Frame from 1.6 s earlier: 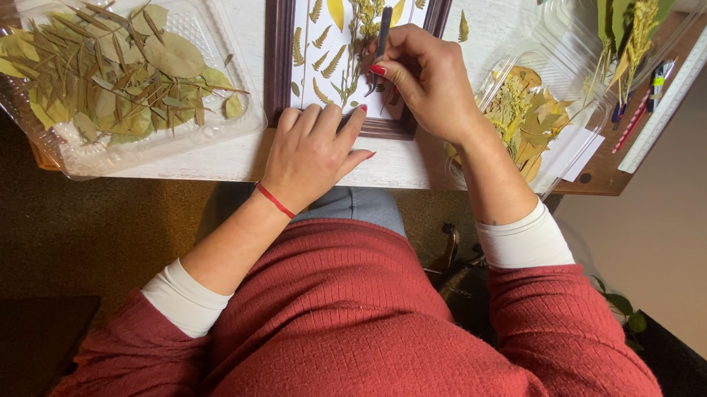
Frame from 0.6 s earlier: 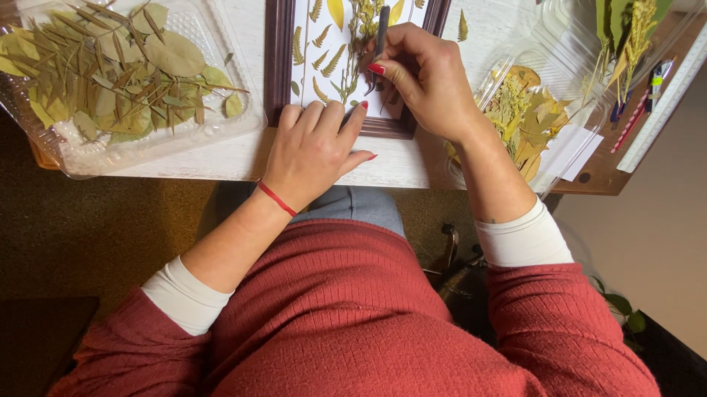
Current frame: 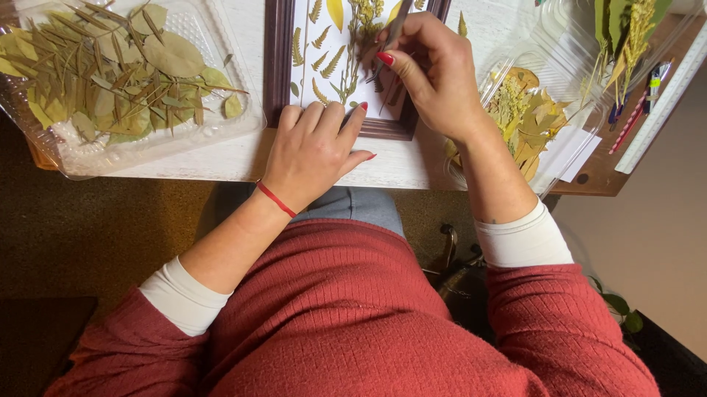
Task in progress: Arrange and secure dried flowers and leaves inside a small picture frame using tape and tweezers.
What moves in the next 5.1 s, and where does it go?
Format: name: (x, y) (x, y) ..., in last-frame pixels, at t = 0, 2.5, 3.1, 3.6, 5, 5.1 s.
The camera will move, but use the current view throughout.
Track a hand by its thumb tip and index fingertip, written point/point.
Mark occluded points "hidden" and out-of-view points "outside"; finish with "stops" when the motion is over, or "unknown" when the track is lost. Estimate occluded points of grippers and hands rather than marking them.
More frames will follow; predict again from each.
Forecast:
dark metal tweezers: (391, 36) hidden (409, 50) (400, 52) (394, 54) (393, 54)
small dried fern leaf: (462, 24) hidden (377, 96) (372, 99) (367, 95) (366, 95)

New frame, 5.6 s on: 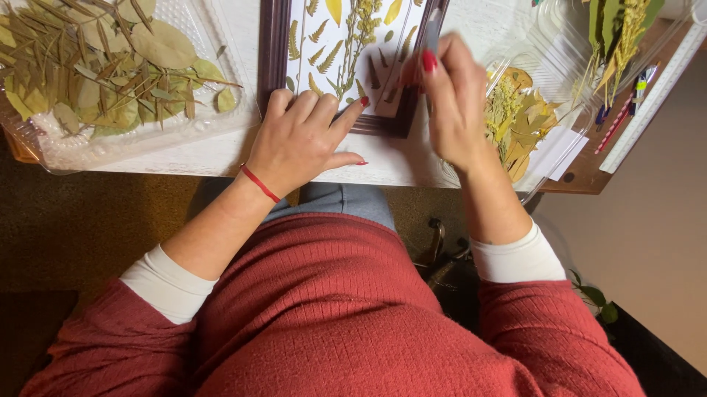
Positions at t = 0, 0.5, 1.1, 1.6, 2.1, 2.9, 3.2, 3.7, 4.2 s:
dark metal tweezers: (430, 50) (372, 132) (371, 125) (372, 128) (373, 132) (375, 135) (373, 134) (376, 133) (332, 137)
left hand: (358, 160)/(354, 101) (355, 158)/(353, 101) (355, 158)/(355, 99) (354, 157)/(356, 104) (345, 170)/(342, 125) (340, 159)/(315, 96) (343, 164)/(315, 91) (337, 162)/(310, 94) (323, 156)/(293, 83)
right hand: (423, 60)/(415, 73) (367, 144)/(383, 123) (367, 136)/(382, 120) (389, 126)/(394, 111) (374, 140)/(380, 116) (373, 143)/(379, 114) (372, 142)/(376, 106) (376, 142)/(381, 115) (336, 145)/(340, 116)

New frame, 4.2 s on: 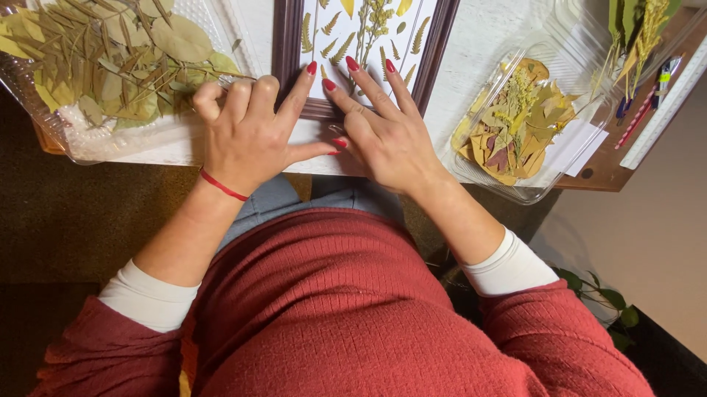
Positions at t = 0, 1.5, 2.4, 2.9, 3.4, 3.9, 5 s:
dark metal tweezers: (338, 130) (375, 105) (348, 130) (333, 120) (335, 114) (530, 104) hidden
left hand: (329, 149)/(300, 77) (309, 172)/(268, 101) (327, 172)/(304, 115) (325, 173)/(301, 117) (325, 173)/(303, 117) (323, 169)/(324, 134) (372, 69)/(375, 42)
right hand: (342, 138)/(345, 109) (360, 116)/(370, 116) (345, 137)/(350, 114) (333, 130)/(336, 109) (336, 125)/(340, 106) (566, 74)/(533, 90) outside

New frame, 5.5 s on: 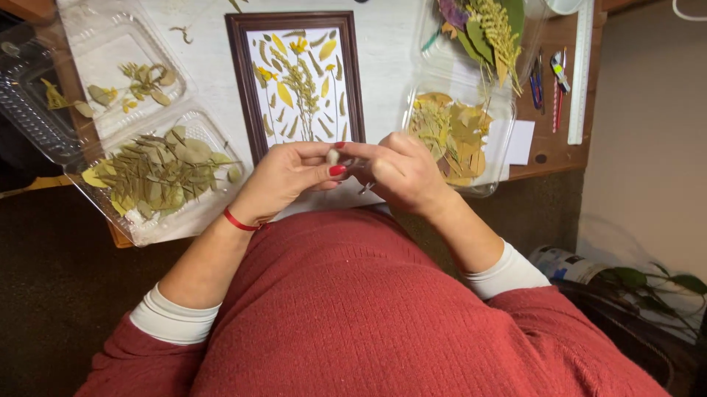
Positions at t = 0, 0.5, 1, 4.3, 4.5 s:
dark metal tweezers: (368, 182) (391, 198) (368, 78) (321, 112) (321, 112)
small roll of tape: (334, 161) (335, 202) (310, 238) (214, 236) (212, 230)
left hand: (330, 163)/(345, 151) (323, 212)/(331, 198) (305, 245)/(308, 250) (230, 250)/(214, 222) (228, 243)/(211, 215)
right hand: (356, 170)/(376, 166) (352, 205)/(395, 189) (385, 79)/(382, 62) unknown

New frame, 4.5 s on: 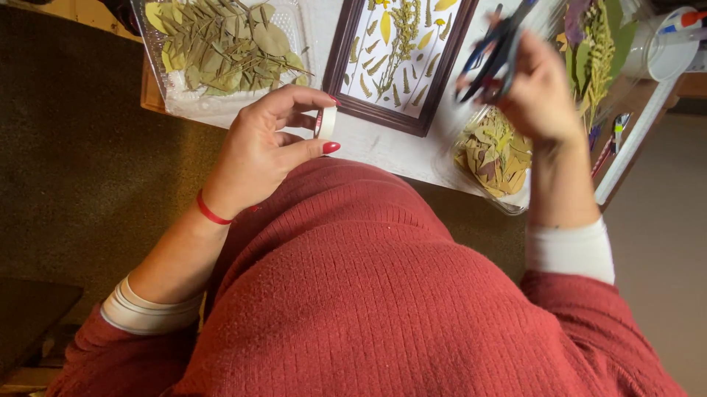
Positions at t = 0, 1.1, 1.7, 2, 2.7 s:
small roll of tape: (325, 124) (370, 138) (377, 154) (377, 150) (378, 148)
black and blue scissors: (503, 42) (452, 147) stops
left hand: (332, 145)/(334, 106) (374, 159)/(381, 126) (381, 174)/(395, 140) (383, 169)/(394, 137) (386, 165)/(394, 135)
right hand: (488, 66)/(487, 25) (459, 193)/(457, 134) (461, 189)/(455, 133) (458, 189)/(457, 131) (458, 183)/(462, 129)

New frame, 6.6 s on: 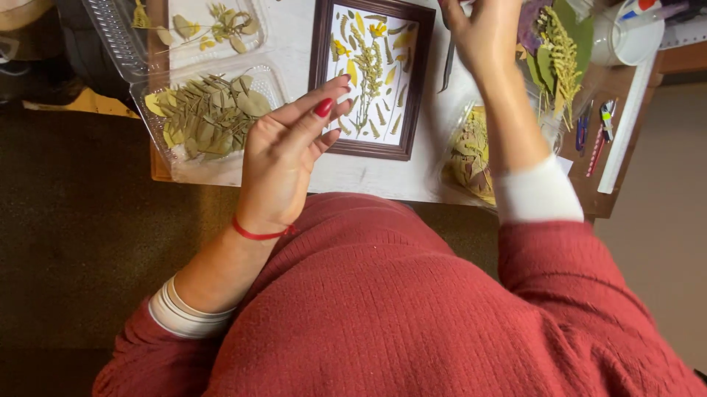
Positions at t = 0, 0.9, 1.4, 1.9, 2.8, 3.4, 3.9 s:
small piece of clear tape: (340, 95) (360, 129) (359, 124) (358, 124) (353, 125) stops
left hand: (322, 109)/(336, 89) (355, 139)/(365, 111) (353, 140)/(360, 113) (353, 139)/(359, 111) (350, 140)/(356, 113) (347, 141)/(354, 119) (347, 139)/(352, 111)
right hand: (437, 3)/outside (391, 118)/(394, 86) (388, 118)/(399, 93) (387, 117)/(406, 106) (383, 116)/(409, 115) stops

